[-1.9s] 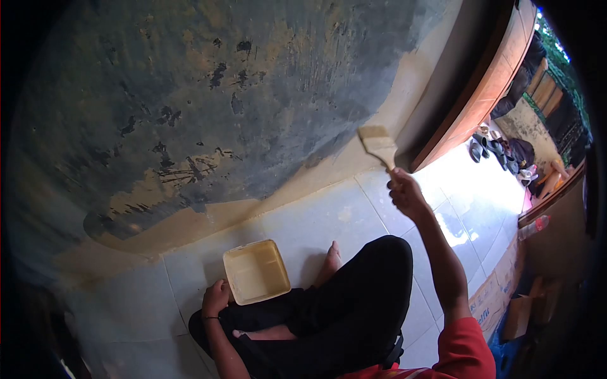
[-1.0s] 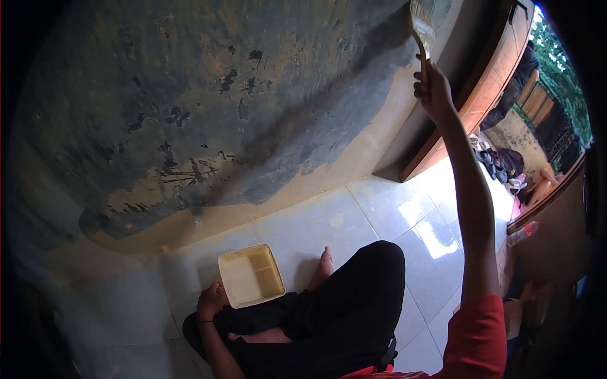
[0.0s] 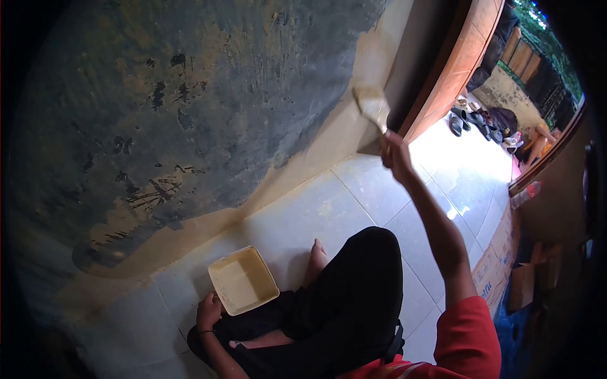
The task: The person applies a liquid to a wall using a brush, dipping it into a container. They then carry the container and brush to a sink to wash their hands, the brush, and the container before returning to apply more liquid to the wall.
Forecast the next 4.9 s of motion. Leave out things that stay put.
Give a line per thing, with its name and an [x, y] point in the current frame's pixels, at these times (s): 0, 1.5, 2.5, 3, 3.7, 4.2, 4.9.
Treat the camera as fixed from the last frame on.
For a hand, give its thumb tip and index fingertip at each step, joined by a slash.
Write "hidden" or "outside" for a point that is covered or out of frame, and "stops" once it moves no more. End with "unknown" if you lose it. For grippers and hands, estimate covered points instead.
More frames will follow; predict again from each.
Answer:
wide paintbrush with red-tipped handle: [376, 110] [387, 95] [367, 144] [432, 34] [365, 136] [273, 246] [253, 274]
left hand: [218, 298]/[218, 296] [219, 298]/[219, 297] [221, 297]/[219, 297] [219, 292]/[214, 288] [210, 286]/[205, 281] stops
right hand: [388, 132]/[383, 140] [398, 119]/[390, 124] [379, 157]/[375, 161] [435, 29]/[423, 29] [374, 153]/[367, 154] [290, 242]/[289, 236] [260, 269]/[264, 261]

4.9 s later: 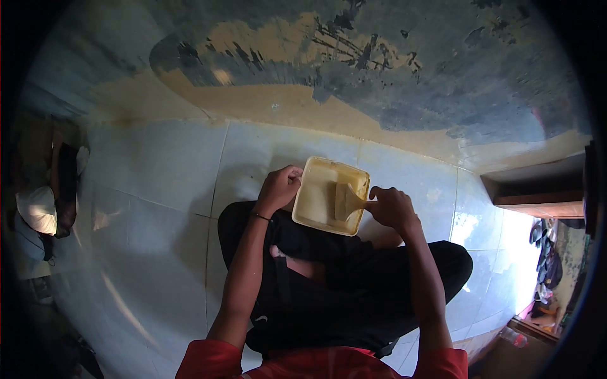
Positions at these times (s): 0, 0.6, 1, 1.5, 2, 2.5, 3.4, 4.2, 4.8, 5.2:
wide paintbrush with red-tipped handle: [354, 202] [339, 201] [336, 200] [344, 196] [365, 186] [364, 187] [359, 194] [361, 193] [345, 212] [335, 201]
right hand: [368, 204]/[373, 199] [351, 204]/[359, 204] [355, 204]/[361, 206] [363, 202]/[369, 198] [388, 200]/[395, 193] [389, 202]/[395, 195] [382, 207]/[387, 202] [380, 209]/[386, 203] [367, 221]/[374, 215] [352, 212]/[356, 204]

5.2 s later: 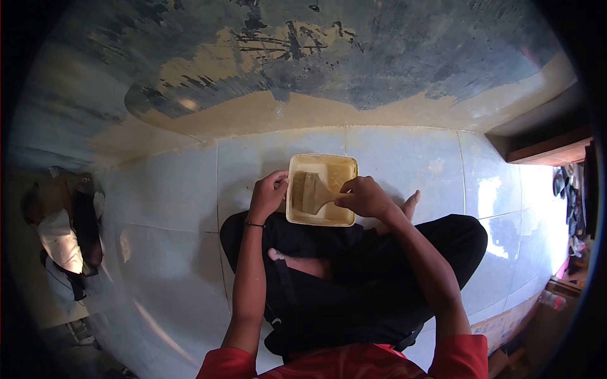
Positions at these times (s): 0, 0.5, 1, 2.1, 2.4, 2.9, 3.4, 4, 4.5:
wide paintbrush with red-tipped handle: [321, 194] [315, 193] [313, 194] [329, 186] [320, 187] [315, 187] [318, 189] [370, 140] [400, 125]
left hand: [287, 179]/[288, 174] [287, 179]/[287, 175] [286, 177]/[286, 175] [280, 176]/[281, 171] [281, 179]/[281, 175] [281, 178]/[284, 175] [280, 179]/[282, 175] [280, 186]/[279, 182] [282, 186]/[281, 183]
right hand: [340, 201]/[344, 193] [335, 199]/[338, 191] [331, 202]/[336, 195] [357, 192]/[351, 181] [350, 194]/[344, 186] [342, 195]/[337, 186] [337, 200]/[341, 191] [371, 163]/[371, 165] [399, 142]/[405, 151]

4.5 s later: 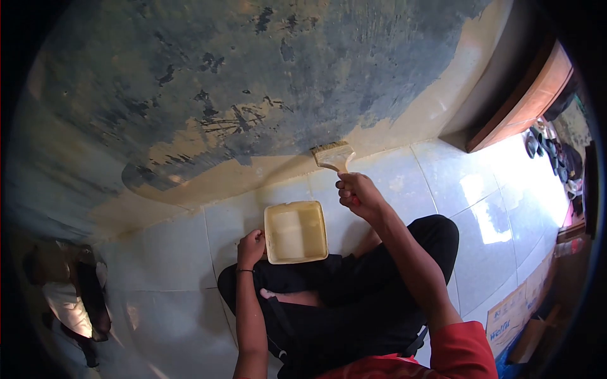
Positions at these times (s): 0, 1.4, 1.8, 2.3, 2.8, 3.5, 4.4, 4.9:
wide paintbrush with red-tipped handle: [337, 160] outside [308, 138] [324, 184] [305, 170] [64, 189] [219, 159] [369, 126]
square yellow plastic container: [296, 232] [292, 234] [294, 233] [293, 232] [294, 233] [287, 236] [284, 237] [293, 233]
right hand: [340, 174]/[346, 179] outside/[307, 7] [320, 161]/[310, 174] [326, 194]/[322, 202] [314, 183]/[310, 196] [73, 190]/[91, 187] [240, 170]/[249, 166] [391, 144]/[400, 149]

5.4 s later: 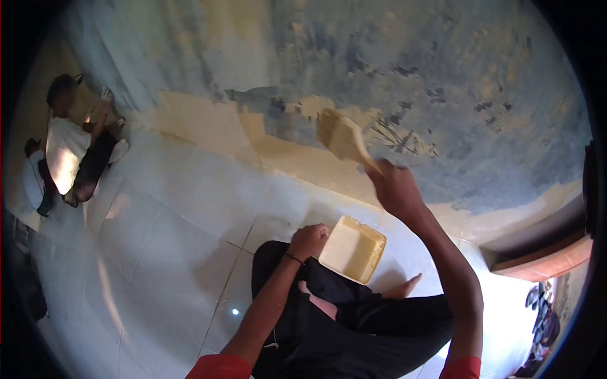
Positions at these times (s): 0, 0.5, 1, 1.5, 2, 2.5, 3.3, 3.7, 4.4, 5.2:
wide paintbrush with red-tipped handle: [350, 145] [242, 94] [357, 116] [395, 225] [370, 257] [372, 250] [320, 245] [211, 288] [178, 319] [133, 292]
square yellow plastic container: [352, 249] [349, 249] [351, 249] [353, 250] [353, 249] [352, 249] [293, 254] [198, 301] [173, 333] [134, 310]
left hand: [325, 233]/[325, 232] [327, 232]/[327, 231] [326, 233]/[326, 232] [327, 234]/[326, 232] [330, 237]/[327, 234] [327, 239]/[324, 237] [250, 256]/[256, 248] [179, 317]/[178, 289] [154, 352]/[155, 328] [252, 376]/[218, 374]
right hand: [370, 170]/[377, 173] [255, 106]/[269, 111] [378, 140]/[387, 144] [405, 245]/[403, 256] [391, 254]/[381, 266] [365, 271]/[366, 265] [337, 277]/[326, 263] [241, 309]/[242, 301] [201, 334]/[191, 305] [148, 308]/[141, 279]

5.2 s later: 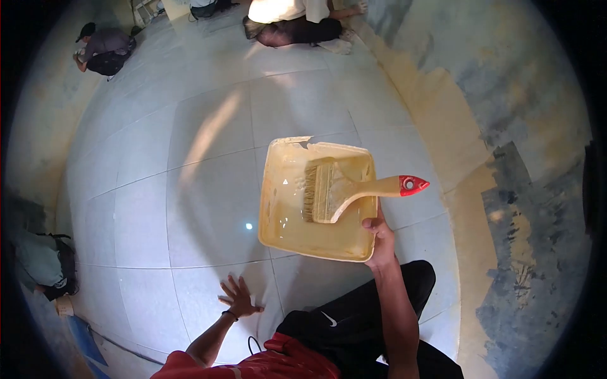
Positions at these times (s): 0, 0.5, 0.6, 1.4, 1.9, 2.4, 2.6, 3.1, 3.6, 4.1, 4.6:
wide paintbrush with red-tipped handle: [345, 189] [274, 101] [260, 90] [271, 60] hidden hidden hidden hidden hidden hidden hidden
square yellow plastic container: [319, 200] [250, 117] [238, 107] [261, 68] hidden hidden hidden hidden hidden hidden hidden
left hand: [266, 311]/[237, 280] [266, 312]/[241, 283] [266, 312]/[241, 283] [273, 273]/[256, 262] unknown
right hand: [365, 226]/[360, 188] [304, 115]/[287, 106] [288, 98]/[276, 91] [321, 41]/[292, 57] unknown

